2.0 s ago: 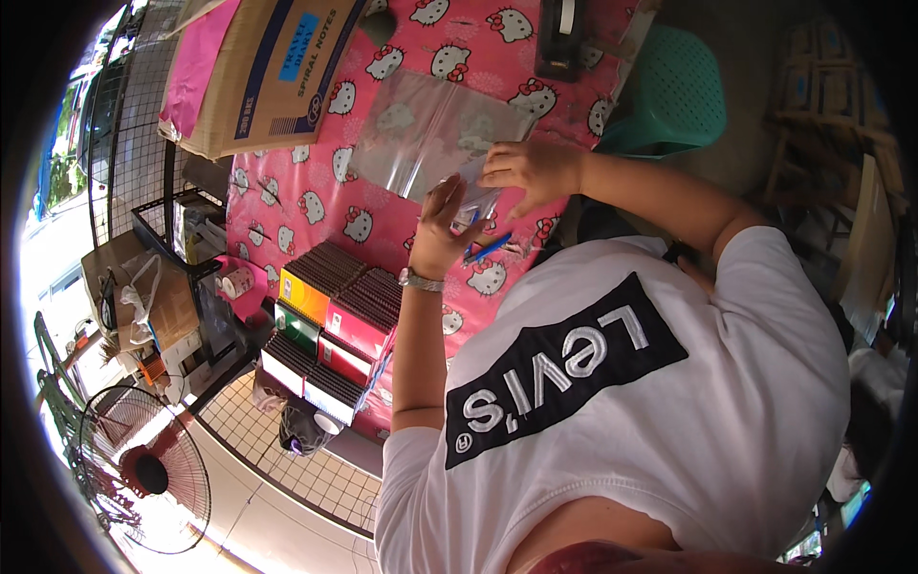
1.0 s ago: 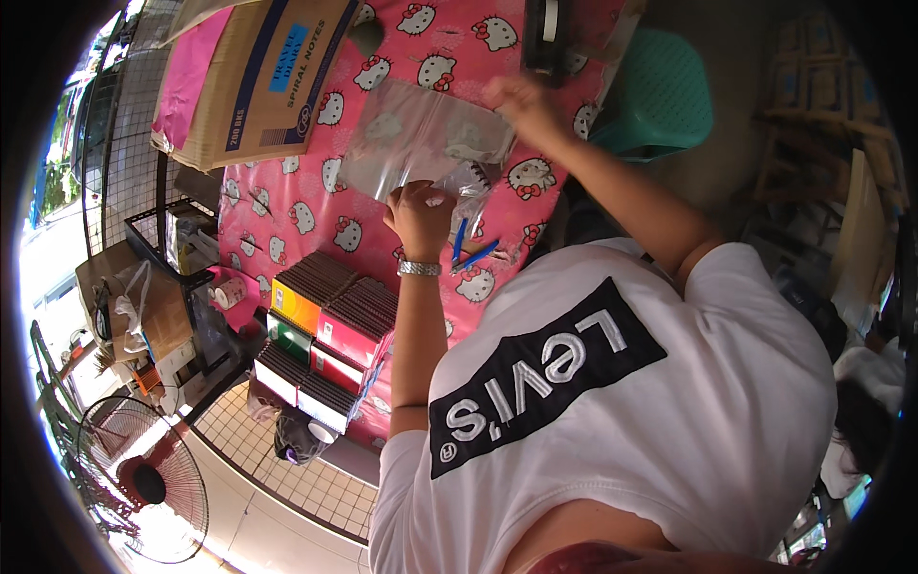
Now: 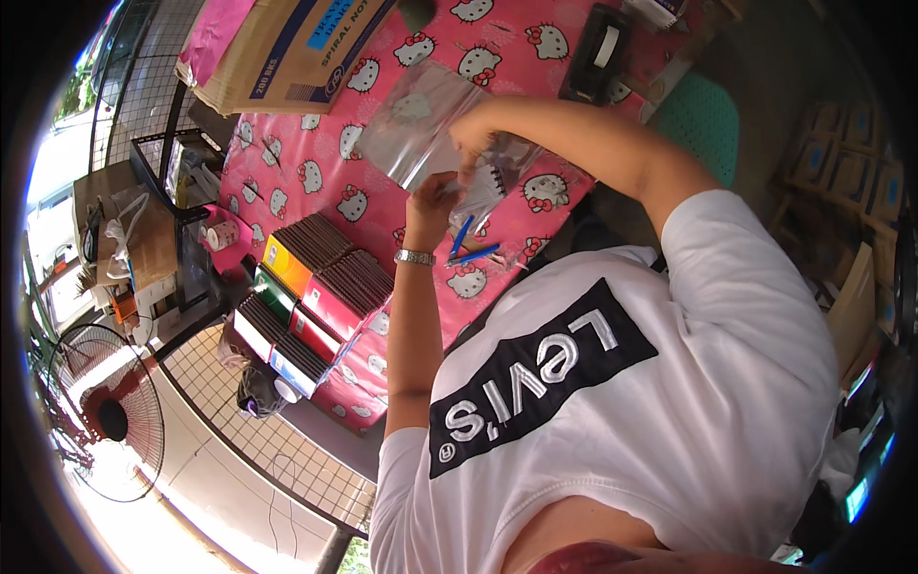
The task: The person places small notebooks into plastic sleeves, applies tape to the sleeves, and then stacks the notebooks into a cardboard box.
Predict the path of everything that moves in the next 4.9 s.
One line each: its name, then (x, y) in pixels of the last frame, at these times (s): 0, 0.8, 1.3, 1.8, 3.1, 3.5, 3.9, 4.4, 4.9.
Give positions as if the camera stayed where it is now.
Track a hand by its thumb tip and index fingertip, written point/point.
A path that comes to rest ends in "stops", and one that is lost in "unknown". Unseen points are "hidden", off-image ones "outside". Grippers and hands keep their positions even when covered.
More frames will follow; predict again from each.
short stack of wrapped purple notebooks: (658, 10) outside outside outside (612, 2) (619, 4) (651, 32) hidden hidden
left hand: (461, 195)/(455, 174) (490, 184)/(485, 162) (490, 211)/(489, 200) (554, 87)/(561, 81) (630, 158)/(622, 161) outside (663, 37)/(656, 36) unknown
right hand: (468, 179)/(479, 155) outside outside outside (689, 130)/(676, 136) outside/(655, 12) (697, 15)/outside unknown

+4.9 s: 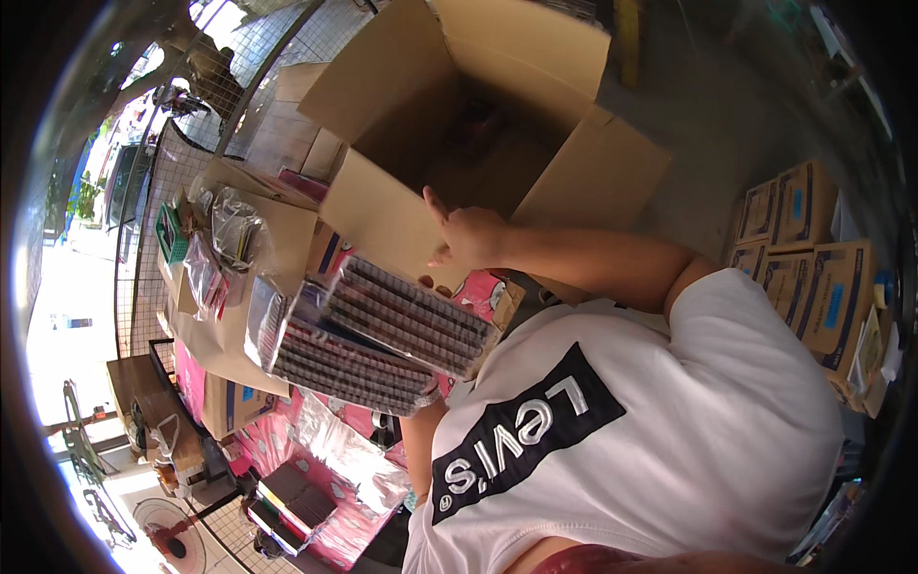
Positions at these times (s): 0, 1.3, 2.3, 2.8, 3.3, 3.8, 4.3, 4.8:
short stack of wrapped purple notebooks: (380, 337) (427, 135) (497, 150) (499, 154) (499, 154) (499, 154) hidden hidden
bundle of wrapped purple spiral notebooks: (267, 323) (267, 323) (267, 323) (296, 310) (288, 381) (352, 333) (386, 154) (399, 162)
left hand: (369, 334)/(403, 278) (423, 160)/(412, 146) (477, 242)/(448, 216) (240, 295)/(275, 291) (313, 407)/(316, 372) (390, 395)/(390, 373) (388, 169)/(366, 152) (410, 174)/(385, 159)
right hand: (439, 244)/(434, 191) (433, 120)/(434, 116) (509, 164)/(512, 160) (321, 311)/(346, 299) (326, 329)/(288, 237) (478, 185)/(489, 177) (477, 142)/(486, 109) (476, 122)/(472, 144)

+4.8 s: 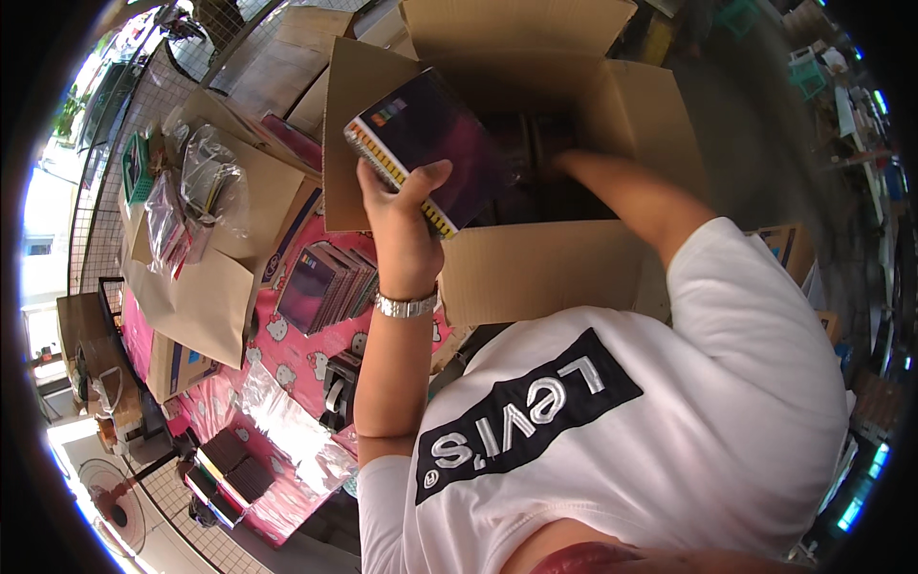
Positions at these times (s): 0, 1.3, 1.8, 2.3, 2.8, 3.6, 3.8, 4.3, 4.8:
stack of wrapped purple spiral notebooks: (324, 286) (343, 294) (368, 376) (420, 307) (448, 124) (512, 140) (515, 132) hidden hidden
wrapped purple notebook pack: hidden hidden hidden hidden (369, 276) (363, 284) (356, 279) (493, 150) (519, 146)
left hand: (434, 165)/(405, 139) (306, 293)/(327, 283) (317, 361)/(356, 299) (344, 350)/(384, 281) (443, 112)/(425, 103) (377, 293)/(342, 254) (368, 280)/(325, 258) (523, 156)/(423, 81) (501, 188)/(472, 160)
right hand: (499, 117)/(482, 136) (360, 279)/(384, 275) (425, 273)/(421, 157) (458, 133)/(474, 114) (496, 121)/(520, 83) (535, 157)/(537, 152) (526, 170)/(529, 165) (531, 118)/(532, 107) (513, 177)/(511, 166)

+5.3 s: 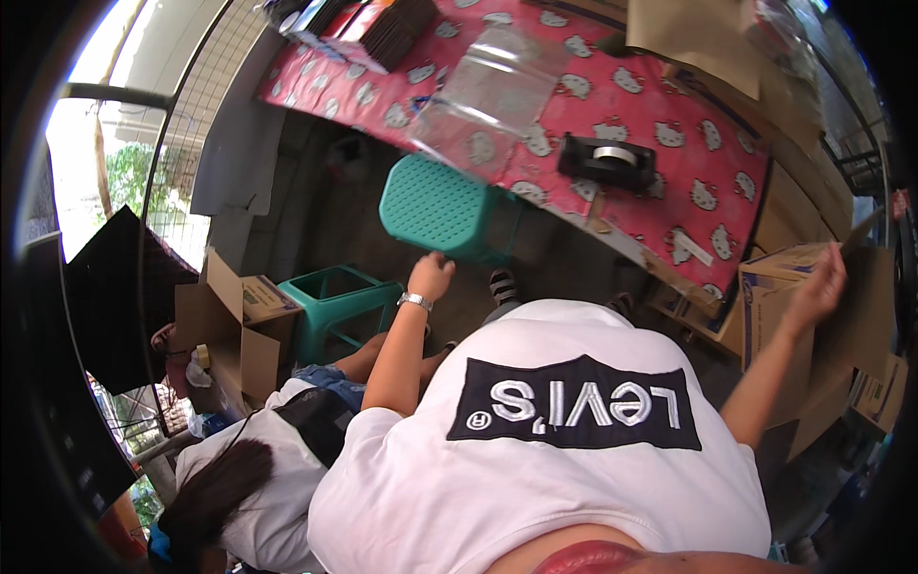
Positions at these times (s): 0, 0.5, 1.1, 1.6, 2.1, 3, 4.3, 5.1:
pink spiral notebook: hidden hidden (333, 2) (333, 2) outside outside outside outside
pink and purple spiral notebooks: hidden hidden hidden hidden hidden outside (346, 28) (335, 42)
left hand: (455, 264)/(445, 258) (418, 325)/(414, 323) (384, 270)/(380, 269) (327, 89)/(331, 92) outside outside (345, 32)/(349, 31) (326, 42)/(336, 46)
right hand: (821, 254)/(827, 241) (591, 187)/(595, 171) (544, 122)/(547, 113) (515, 46)/(517, 39) outside outside outside outside

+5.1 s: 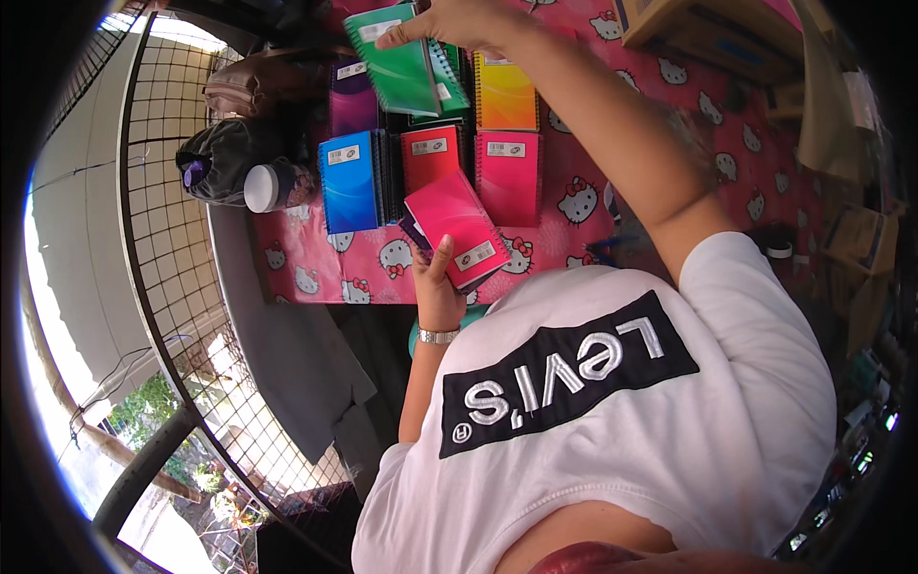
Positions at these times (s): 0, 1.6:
pink and purple spiral notebooks: (456, 230) (460, 299)
green spiral notebook: (394, 60) (488, 314)
yellow spiral notebook: (506, 92) (463, 291)
left hand: (440, 237)/(438, 223) (419, 273)/(439, 253)
right hand: (382, 54)/(401, 13) (470, 268)/(445, 262)

